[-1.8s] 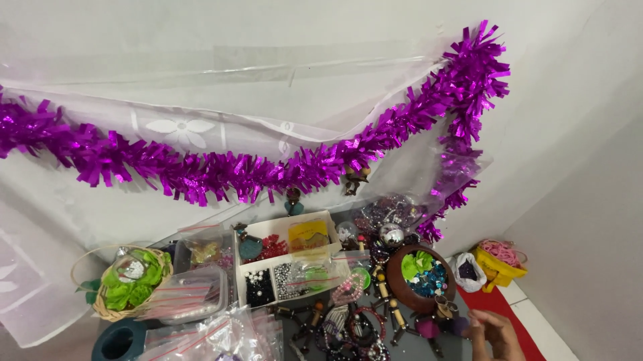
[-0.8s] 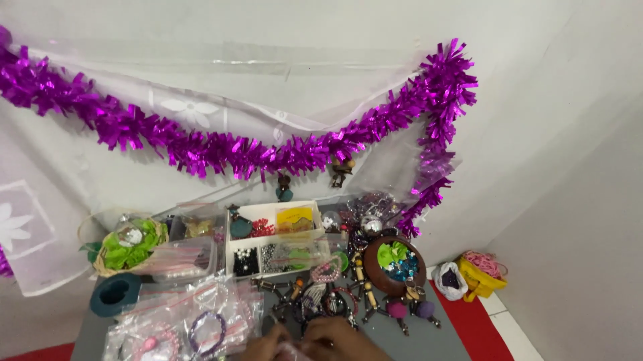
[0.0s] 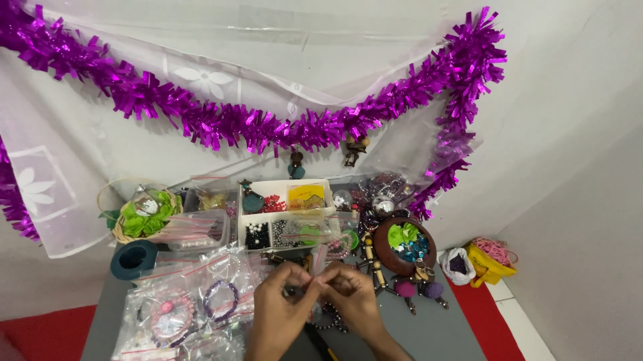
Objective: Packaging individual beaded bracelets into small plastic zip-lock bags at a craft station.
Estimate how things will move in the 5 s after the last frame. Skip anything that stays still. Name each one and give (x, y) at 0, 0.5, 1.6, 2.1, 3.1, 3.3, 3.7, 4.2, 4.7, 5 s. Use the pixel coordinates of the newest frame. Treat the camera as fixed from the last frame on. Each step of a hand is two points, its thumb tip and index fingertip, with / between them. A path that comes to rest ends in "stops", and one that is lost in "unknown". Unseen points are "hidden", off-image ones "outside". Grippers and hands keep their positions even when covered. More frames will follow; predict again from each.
pack of zip-lock bags with pink label: (318, 269) (312, 276) (295, 268) (296, 231) (299, 218) (302, 221) (287, 220) stops
small clear zip-lock bag: hidden hidden hidden (330, 256) (346, 287) (330, 275) (333, 244) (315, 252) (305, 258) (304, 254)
left hand: (319, 284)/(312, 285) (309, 271)/(307, 281) (311, 275)/(312, 273) (260, 252)/(301, 241) (304, 230)/(301, 215) (306, 235)/(282, 209) (302, 239)/(310, 237) (302, 252)/(296, 245) (300, 250)/(298, 244) (295, 251)/(295, 248)
right hand: (317, 284)/(320, 282) (313, 276)/(315, 281) (315, 273)/(308, 262) (320, 260)/(313, 241) (366, 267)/(358, 263) (360, 250)/(355, 248) (359, 221)/(355, 215) (322, 245)/(323, 237) (300, 256)/(299, 253) (309, 250)/(307, 255)

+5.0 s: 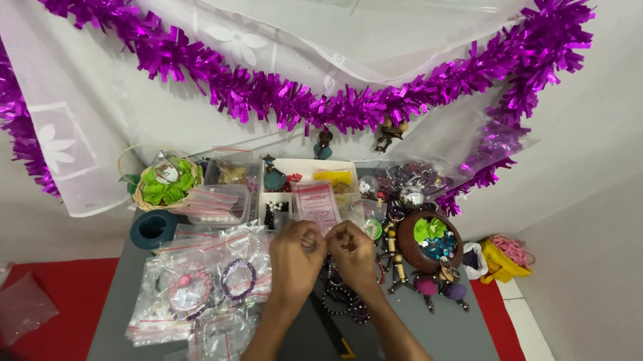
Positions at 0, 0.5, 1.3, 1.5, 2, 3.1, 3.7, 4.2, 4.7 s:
small clear zip-lock bag: (327, 241) (320, 232) (325, 236) (319, 232) (304, 233) (324, 254) (320, 247) (332, 249) (329, 248)
left hand: (318, 237)/(318, 234) (320, 240)/(319, 214) (326, 251)/(323, 216) (317, 248)/(308, 211) (314, 250)/(303, 209) (339, 265)/(325, 219) (333, 255)/(315, 202) (319, 235)/(320, 225) (313, 236)/(311, 225)
right hand: (332, 237)/(329, 242) (325, 241)/(323, 227) (341, 241)/(339, 221) (347, 249)/(349, 246) (354, 269)/(350, 266) (343, 236)/(339, 230) (344, 236)/(336, 233) (351, 233)/(342, 227) (351, 230)/(343, 226)

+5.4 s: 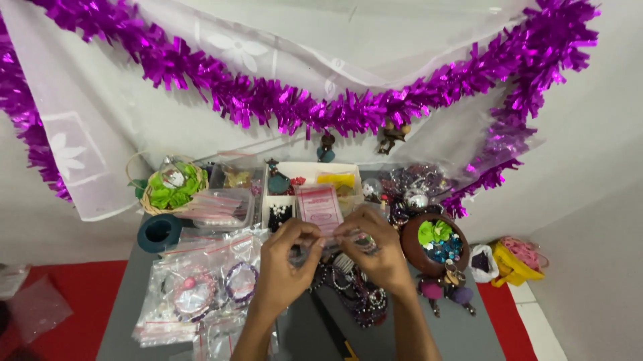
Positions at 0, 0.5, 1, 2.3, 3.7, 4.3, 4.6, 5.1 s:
small clear zip-lock bag: (329, 247) (328, 244) (330, 244) (330, 244) (328, 246) (322, 243) (320, 239) (313, 229)
black bracelet with orange bead: (330, 250) hidden hidden (329, 252) (328, 253) (325, 246) (326, 245) (321, 228)
left hand: (322, 242)/(321, 236) (325, 240)/(323, 238) (323, 239)/(323, 239) (326, 237)/(323, 236) (314, 244)/(311, 236) (300, 234)/(301, 229) (291, 231)/(293, 225) (279, 223)/(280, 221)
right hand: (337, 240)/(337, 233) (332, 241)/(334, 235) (328, 241)/(333, 235) (337, 235)/(337, 233) (342, 239)/(344, 232) (341, 240)/(336, 233) (347, 234)/(335, 221) (341, 231)/(341, 217)

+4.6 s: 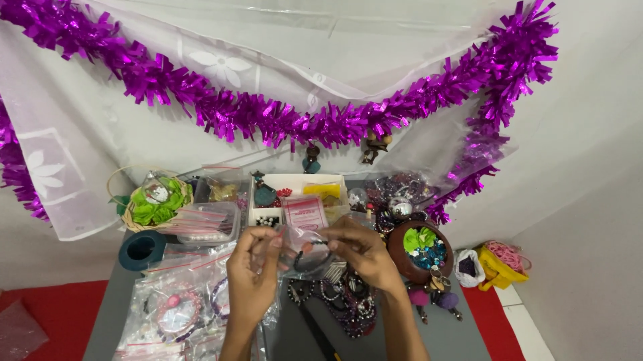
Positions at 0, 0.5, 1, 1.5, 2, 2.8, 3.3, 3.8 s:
small clear zip-lock bag: (306, 252) (299, 241) (235, 308) (222, 280) (233, 272) (229, 267) stops
black bracelet with orange bead: (312, 257) (307, 240) (232, 324) (219, 285) (219, 280) (220, 271) stops
bagged pink bead bracelet: hidden hidden (350, 258) (350, 258) (348, 253) (347, 247) (343, 232) (330, 266)
left hand: (278, 244)/(280, 238) (265, 237)/(266, 234) (228, 280)/(237, 283) (216, 255)/(207, 237) (257, 324)/(239, 261) (227, 314)/(228, 264) (252, 303)/(251, 270) (332, 276)/(333, 257)
right hand: (333, 246)/(321, 233) (328, 242)/(328, 228) (335, 240)/(332, 235) (337, 241)/(334, 228) (324, 258)/(323, 241) (359, 222)/(355, 206) (356, 225)/(358, 224) (347, 250)/(346, 234)

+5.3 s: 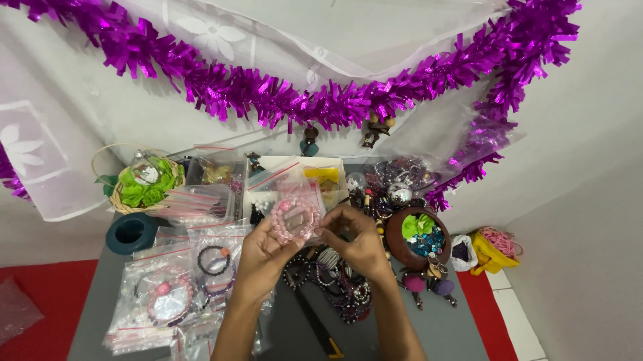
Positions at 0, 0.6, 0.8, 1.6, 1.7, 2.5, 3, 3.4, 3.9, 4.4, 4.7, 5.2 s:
pack of zip-lock bags with pink label: (304, 196) (304, 196) (304, 196) (304, 196) (304, 196) (304, 196) (297, 202) (298, 202) (298, 204) stops
bagged pink bead bracelet: (295, 218) (257, 228) (217, 263) (183, 278) (182, 276) (178, 285) stops
small clear zip-lock bag: hidden hidden hidden hidden hidden hidden hidden hidden hidden (304, 227) (321, 229) (329, 216)
left hand: (305, 242)/(291, 202) (259, 250)/(238, 206) (206, 269)/(209, 243) (181, 268)/(176, 253) (182, 267)/(177, 255) (269, 229)/(278, 220) (292, 234)/(287, 221) (286, 228)/(286, 221) (287, 230)/(286, 224) (284, 233)/(284, 226) (288, 245)/(286, 225) (287, 236)/(289, 225)
right hand: (318, 230)/(322, 227) (367, 221)/(363, 216) (381, 218)/(376, 212) (372, 217)/(370, 213) (365, 217)/(362, 215) (314, 242)/(316, 234) (314, 220)/(311, 223) (311, 224)/(312, 224) (311, 233)/(315, 230) (326, 224)/(321, 218) (351, 211)/(351, 197) (370, 201)/(370, 186)

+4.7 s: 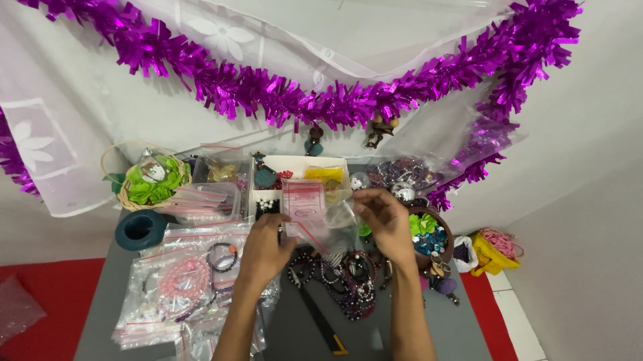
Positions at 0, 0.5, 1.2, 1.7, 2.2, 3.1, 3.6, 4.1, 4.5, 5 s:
small clear zip-lock bag: (327, 227) (334, 214) (364, 211) (348, 223) (320, 228) (312, 226) (302, 228) (312, 227) (318, 217) (311, 240)
left hand: (293, 243)/(290, 223) (292, 233)/(294, 223) (290, 221)/(281, 209) (322, 235)/(325, 225) (312, 231)/(309, 228) (295, 227)/(290, 226) (309, 237)/(298, 218) (288, 226)/(282, 216) (304, 224)/(262, 187) (329, 258)/(314, 220)
right hand: (356, 208)/(356, 195) (374, 200)/(374, 184) (385, 198)/(380, 187) (375, 202)/(369, 191) (322, 239)/(325, 225) (334, 214)/(335, 223) (322, 223)/(308, 216) (340, 237)/(338, 208) (347, 230)/(346, 199) (343, 246)/(333, 222)

